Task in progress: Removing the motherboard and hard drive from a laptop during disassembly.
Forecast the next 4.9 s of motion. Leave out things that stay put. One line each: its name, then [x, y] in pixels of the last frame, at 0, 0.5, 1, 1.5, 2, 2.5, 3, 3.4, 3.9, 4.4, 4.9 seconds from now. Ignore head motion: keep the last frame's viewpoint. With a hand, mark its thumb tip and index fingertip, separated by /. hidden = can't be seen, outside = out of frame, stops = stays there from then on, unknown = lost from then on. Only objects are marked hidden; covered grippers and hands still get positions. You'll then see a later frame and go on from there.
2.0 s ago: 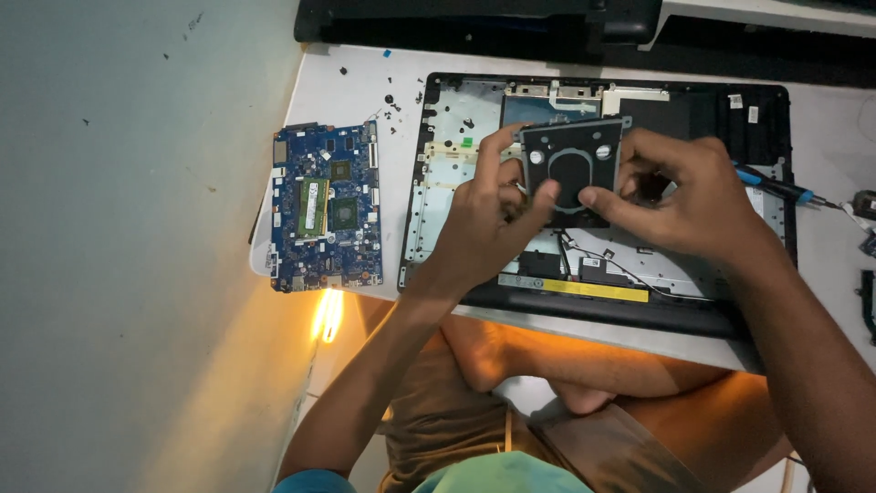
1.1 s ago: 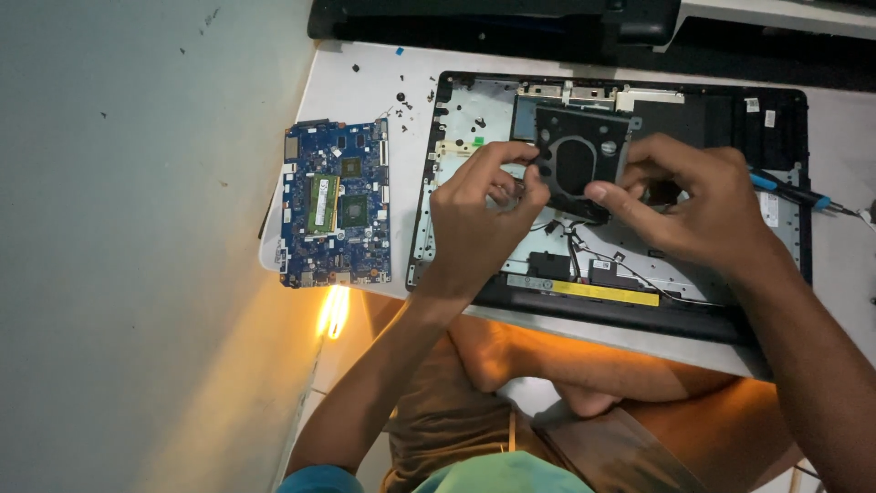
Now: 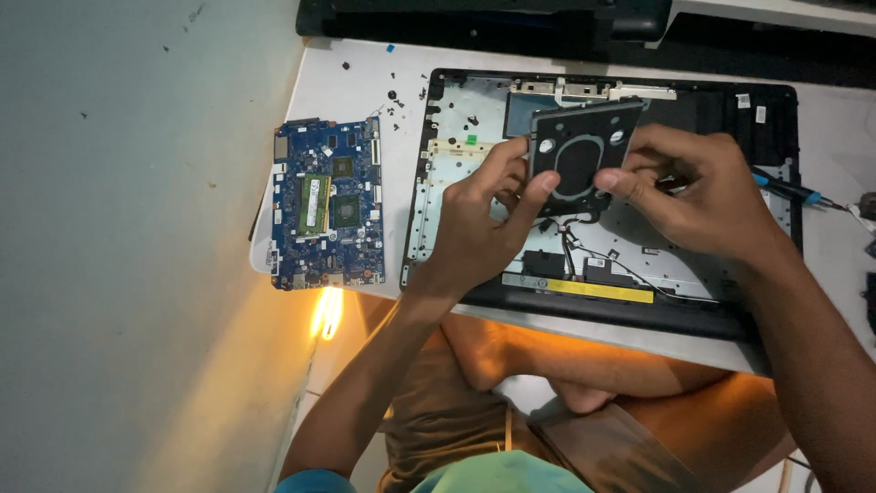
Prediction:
hard drive in black caddy: [579, 159] [579, 170] [578, 166] [574, 184] [564, 165] [575, 191] [652, 158] [642, 172] [633, 179] [639, 182] [646, 180]
blue and black screwdriver: [786, 190] [786, 190] [786, 190] [786, 190] [786, 190] [786, 190] [754, 164] [757, 76] [762, 81] [780, 88] [755, 117]
left hand: [551, 184]/[543, 146] [537, 210]/[558, 158] [556, 192]/[547, 169] [547, 185]/[560, 158] [552, 191]/[558, 154] [576, 207]/[564, 182] [641, 176]/[645, 147] [629, 189]/[639, 157] [623, 194]/[672, 158] [627, 196]/[681, 164] [642, 194]/[672, 160]
right hand: [605, 187]/[626, 187] [631, 172]/[617, 172] [616, 188]/[627, 160] [679, 170]/[630, 136] [636, 189]/[629, 113] [623, 208]/[617, 163] [714, 228]/[742, 194] [737, 119]/[768, 84] [776, 121]/[798, 88] [751, 157]/[782, 110] [749, 172]/[750, 172]

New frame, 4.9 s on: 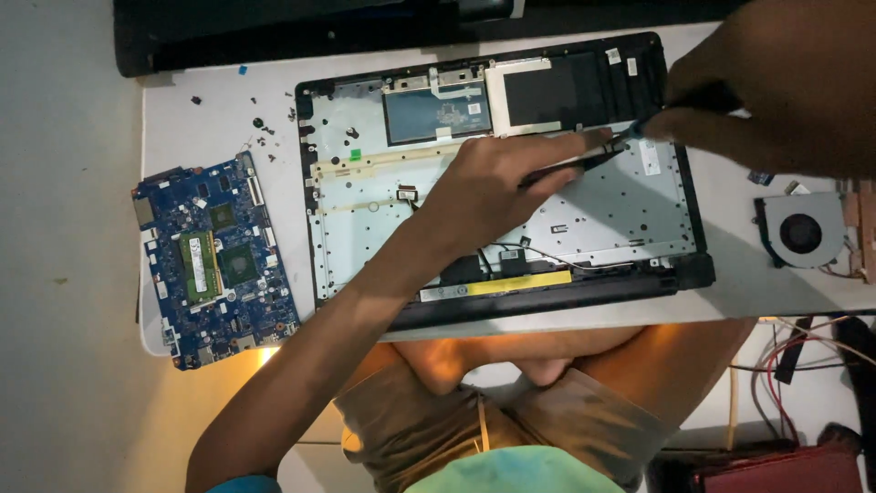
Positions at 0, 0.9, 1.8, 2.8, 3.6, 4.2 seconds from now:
blue and black screwdriver: [684, 107] [673, 117] [690, 124] [691, 126] [693, 108] [706, 88]
left hand: [570, 180]/[597, 139] [568, 188]/[599, 162] [566, 190]/[593, 166] [564, 200]/[594, 160] [558, 191]/[565, 160] [563, 189]/[569, 154]
right hand: [678, 128]/[679, 127] [706, 141]/[680, 135] [674, 122]/[665, 112] [678, 158]/[668, 115] [699, 152]/[670, 90] [691, 124]/[653, 58]

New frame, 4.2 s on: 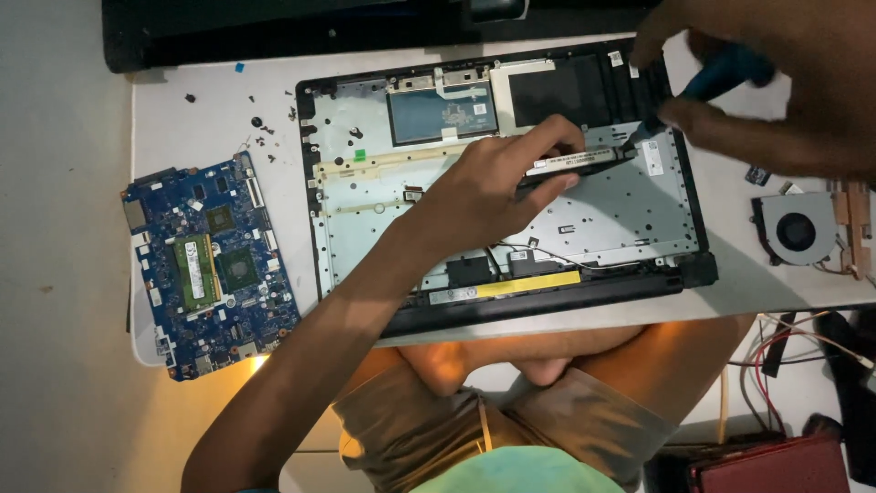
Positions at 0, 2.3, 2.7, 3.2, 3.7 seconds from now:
hard drive in black caddy: [575, 164] [589, 167] [600, 177] [599, 168] [608, 172]
blue and black screwdriver: [705, 86] [726, 76] [741, 91] [745, 80] [744, 90]
left hand: [568, 187]/[574, 153] [578, 187]/[579, 152] [592, 200]/[594, 175] [596, 193]/[601, 148] [602, 199]/[602, 158]
right hand: [687, 123]/[650, 61] [738, 126]/[696, 62] [730, 129]/[712, 68] [726, 93]/[719, 57] [716, 105]/[741, 61]

